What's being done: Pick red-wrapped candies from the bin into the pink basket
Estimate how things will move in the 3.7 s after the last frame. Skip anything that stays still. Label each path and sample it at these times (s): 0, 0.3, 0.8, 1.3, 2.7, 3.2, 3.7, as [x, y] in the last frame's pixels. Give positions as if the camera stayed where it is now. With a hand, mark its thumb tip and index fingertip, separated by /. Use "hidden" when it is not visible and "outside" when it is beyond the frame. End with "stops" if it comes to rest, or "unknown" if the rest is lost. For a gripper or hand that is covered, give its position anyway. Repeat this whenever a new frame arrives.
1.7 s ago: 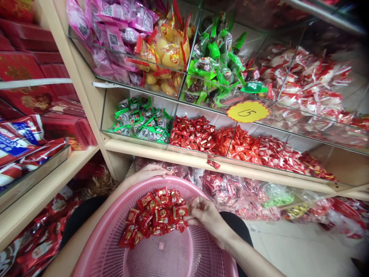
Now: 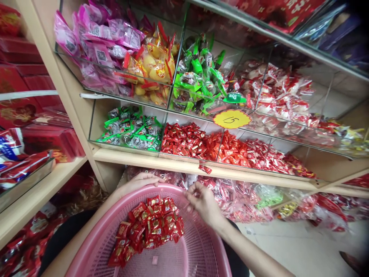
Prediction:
pink plastic basket: [152, 245] [153, 243] [153, 247] [151, 251] [151, 261] stops
red-wrapped candy: hidden hidden hidden [202, 144] outside [143, 242] [131, 231]
left hand: [158, 180]/[157, 187] [158, 180]/[157, 187] [158, 180]/[157, 187] [158, 181]/[156, 188] [158, 182]/[158, 187] [154, 178]/[158, 180] [156, 179]/[160, 180]
right hand: [183, 191]/[190, 195] [205, 150]/[202, 147] [202, 147]/[197, 147] [205, 145]/[203, 147] outside/[145, 266] [132, 252]/[136, 247] [128, 241]/[123, 237]

